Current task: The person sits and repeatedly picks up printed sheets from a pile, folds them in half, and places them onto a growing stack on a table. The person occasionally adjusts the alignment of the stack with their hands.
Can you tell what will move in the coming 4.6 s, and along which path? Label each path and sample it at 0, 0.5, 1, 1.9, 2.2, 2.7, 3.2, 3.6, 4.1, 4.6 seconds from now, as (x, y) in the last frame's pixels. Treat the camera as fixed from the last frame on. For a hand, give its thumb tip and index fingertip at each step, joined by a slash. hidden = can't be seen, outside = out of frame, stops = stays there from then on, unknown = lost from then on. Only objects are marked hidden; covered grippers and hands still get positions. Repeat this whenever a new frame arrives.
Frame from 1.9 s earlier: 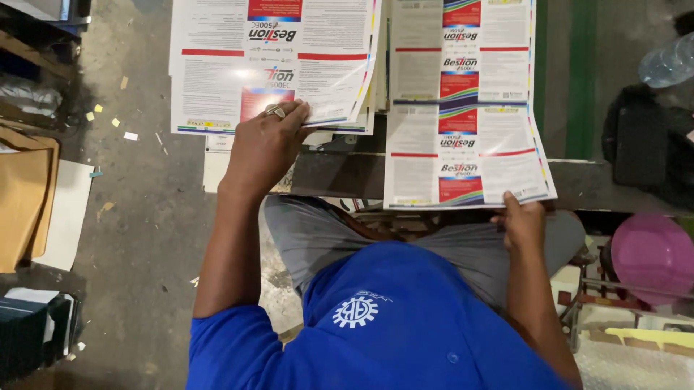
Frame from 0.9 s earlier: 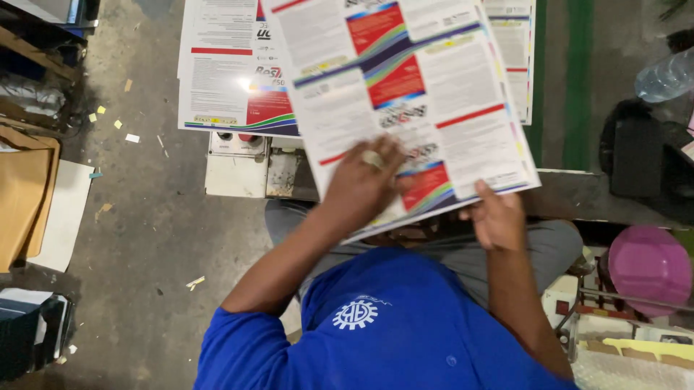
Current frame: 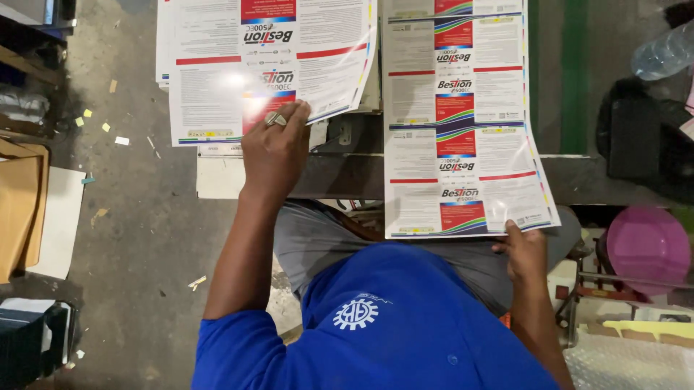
printed label sheet: (459, 127) (458, 83) (490, 35) (490, 35) (490, 35) hidden hidden hidden hidden hidden
printed label sheet: (269, 54) (271, 53) (335, 59) (470, 114) (467, 129) (457, 85) (450, 38) (450, 38) hidden hidden
printed label sheet: hidden hidden (188, 24) (258, 32) (265, 48) (267, 54) (273, 60) (330, 78) (461, 71) (480, 114)
printed label sheet: hidden hidden hidden hidden hidden hidden (168, 81) (168, 81) (248, 66) (259, 53)
left hand: (305, 122)/(305, 105) (307, 129)/(306, 112) (417, 186)/(420, 154) (296, 90)/(283, 51) (280, 102)/(283, 95) (305, 136)/(299, 112) (313, 138)/(315, 113) (422, 202)/(421, 164) (369, 183)/(344, 118) (312, 114)/(314, 92)
right hand: (509, 222)/(507, 216) (504, 174)/(500, 171) (442, 187)/(433, 166) (536, 218)/(539, 208) (525, 223)/(525, 217) (498, 171)/(499, 163) (473, 181)/(474, 168) (434, 172)/(428, 155) (534, 176)/(546, 158) (535, 208)/(536, 199)

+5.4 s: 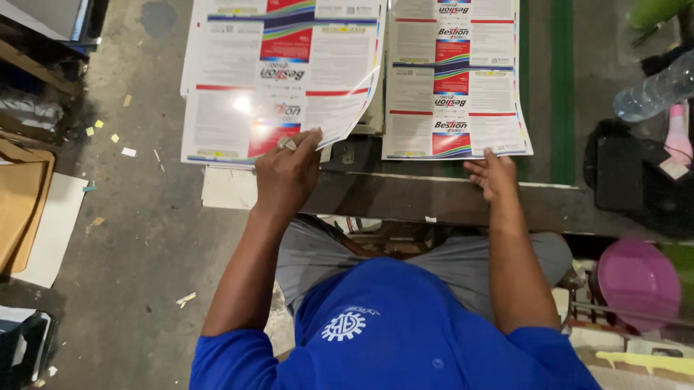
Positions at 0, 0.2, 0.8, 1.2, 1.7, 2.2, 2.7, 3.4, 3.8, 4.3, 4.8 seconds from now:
printed label sheet: (453, 70) (471, 39) (471, 39) hidden hidden hidden hidden hidden hidden hidden hidden
printed label sheet: (284, 60) (305, 48) (364, 84) (481, 97) (452, 112) (445, 67) (445, 67) hidden hidden hidden hidden
printed label sheet: hidden (203, 42) (203, 42) (203, 42) (278, 53) (273, 57) (333, 70) (470, 102) (455, 118) (453, 63) (496, 38)
printed label sheet: hidden hidden hidden hidden hidden hidden (225, 74) (300, 56) (301, 57) (297, 49) (375, 64)
left hand: (317, 151)/(318, 132) (345, 165)/(351, 147) (417, 192)/(419, 168) (334, 124)/(303, 82) (306, 113)/(308, 96) (311, 119)/(303, 124) (388, 159)/(386, 146) (346, 164)/(330, 113) (301, 131)/(299, 118) (301, 140)/(301, 124) (424, 214)/(423, 186)
right hand: (486, 151)/(482, 151) (460, 181)/(462, 169) (441, 198)/(438, 191) (498, 215)/(495, 208) (472, 204)/(469, 198) (469, 187)/(470, 177) (433, 188)/(429, 168) (507, 210)/(505, 204) (494, 208)/(492, 200) (487, 163)/(485, 158) (439, 185)/(432, 172)

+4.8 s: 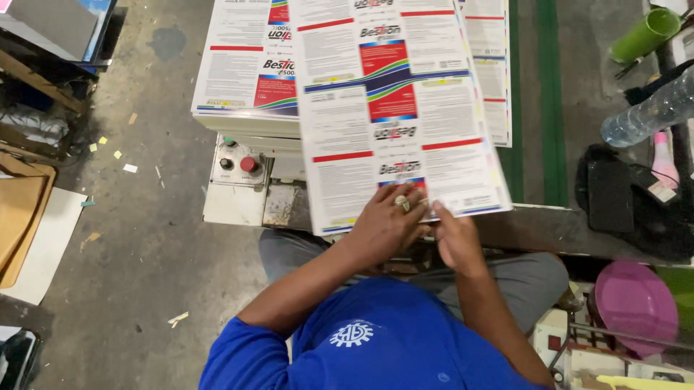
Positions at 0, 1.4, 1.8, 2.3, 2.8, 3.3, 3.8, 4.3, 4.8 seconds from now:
printed label sheet: (390, 85) (455, 114) (488, 85) (488, 85) (488, 85) hidden hidden hidden hidden
printed label sheet: (252, 49) (296, 76) (337, 76) (402, 114) (463, 156) (447, 146) (446, 94) stops
printed label sheet: hidden hidden (243, 76) (243, 76) (301, 79) (299, 92) (319, 91) (361, 102) (469, 137)
printed label sheet: hidden hidden hidden hidden hidden hidden (215, 71) (215, 71) (269, 63)
left hand: (426, 230)/(424, 204) (305, 133)/(303, 131) (361, 159)/(368, 138) (394, 194)/(387, 165) (309, 138)/(312, 120) (311, 131)/(312, 128) (339, 163)/(341, 148) (422, 231)/(418, 202) (330, 120)/(301, 77)
right hand: (439, 205)/(432, 192) (476, 198)/(473, 195) (454, 218)/(451, 207) (466, 211)/(466, 198) (503, 249)/(504, 242) (486, 230)/(486, 225) (471, 215)/(471, 205) (448, 209)/(448, 192) (516, 244)/(520, 234)

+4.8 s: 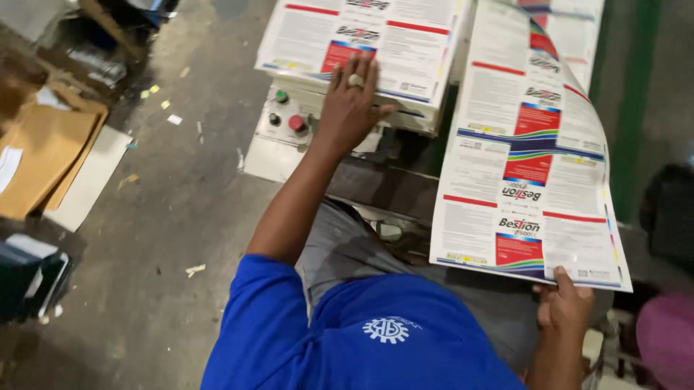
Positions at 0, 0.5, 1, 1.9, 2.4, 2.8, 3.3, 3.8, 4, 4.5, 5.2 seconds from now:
printed label sheet: (531, 146) (521, 154) (529, 111) (608, 36) hidden hidden hidden hidden hidden hidden hidden
printed label sheet: (358, 32) (397, 57) (398, 36) (539, 127) (534, 176) (558, 151) outside outside outside outside hidden
printed label sheet: hidden hidden (421, 74) (363, 33) (392, 63) (397, 63) (474, 70) (495, 126) (520, 149) (527, 189) (537, 130)
printed label sheet: hidden hidden hidden hidden hidden (415, 120) (415, 120) (365, 33) (380, 40) (392, 58) (377, 44)
left hand: (392, 106)/(372, 59) (377, 107)/(380, 94) (353, 82)/(362, 64) (379, 159)/(379, 104) (368, 129)/(371, 119) (357, 123)/(361, 113) (446, 203)/(461, 182) (394, 173)/(400, 131) (375, 149)/(379, 125) (384, 136)/(386, 126) (348, 98)/(356, 86)
right hand: (558, 268)/(564, 259) (536, 245)/(536, 238) (540, 201)/(535, 196) (539, 255)/(542, 247) (532, 292)/(532, 286) (533, 246)/(531, 239) (479, 233)/(481, 211) (542, 256)/(545, 245) (558, 277)/(559, 269) (549, 300)/(552, 293) (543, 230)/(543, 222)

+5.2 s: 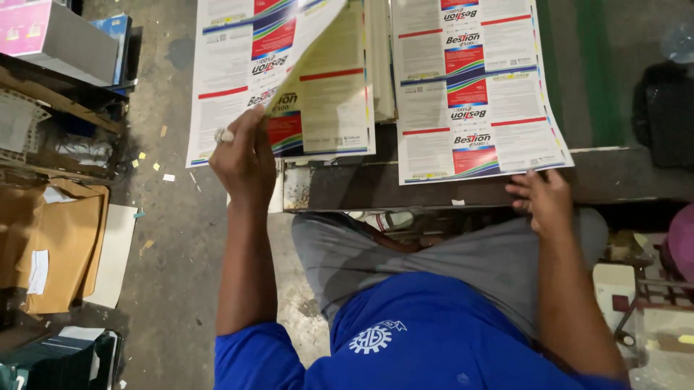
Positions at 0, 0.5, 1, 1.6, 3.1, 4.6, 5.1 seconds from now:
printed label sheet: (468, 80) (514, 24) (514, 24) hidden hidden hidden hidden
printed label sheet: (266, 60) (355, 71) (451, 96) (486, 146) (513, 7) hidden hidden
printed label sheet: (331, 92) (331, 92) (277, 67) (297, 85) (436, 98) (461, 64) (461, 64)
printed label sheet: hidden hidden hidden hidden (255, 48) (308, 83) (393, 105)
left hand: (261, 120)/(260, 108) (421, 204)/(426, 177) (336, 178)/(319, 133) (304, 152)/(305, 137) (332, 116)/(306, 76) (373, 179)/(375, 160) (371, 176)/(367, 152)
right hand: (528, 172)/(528, 163) (451, 193)/(441, 178) (551, 202)/(557, 183) (561, 239)/(566, 227) (537, 207)/(538, 195) (480, 202)/(479, 187) (518, 197)/(520, 179)

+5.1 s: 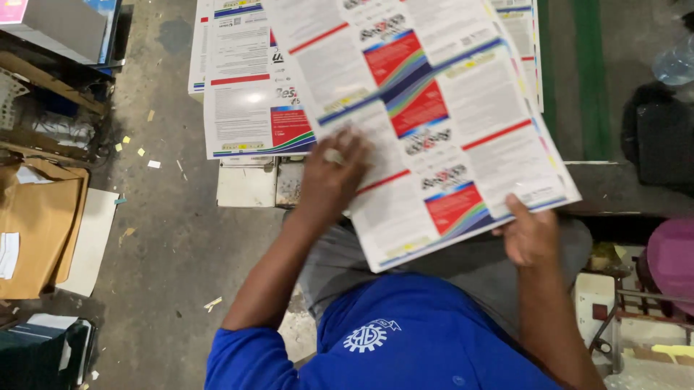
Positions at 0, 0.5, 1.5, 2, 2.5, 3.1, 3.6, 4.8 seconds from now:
printed label sheet: (410, 92) (487, 128) (468, 72) (468, 72) (468, 72) (468, 72) hidden hidden
printed label sheet: (255, 76) (295, 63) (314, 75) (375, 78) (493, 104) (474, 134) (444, 83) hidden
printed label sheet: hidden hidden (207, 75) (207, 75) (207, 75) (223, 105) (144, 127) hidden
left hand: (367, 168)/(366, 143) (294, 123)/(296, 105) (330, 169)/(339, 149) (406, 194)/(404, 158) (340, 83)/(311, 37) (313, 72)/(301, 78) (296, 77)/(289, 63) unknown
right hand: (508, 196)/(511, 179) (552, 236)/(553, 226) (505, 204)/(509, 191) (471, 176)/(469, 161) (563, 223)/(566, 214) (540, 216)/(539, 208) (520, 186)/(512, 192) unknown

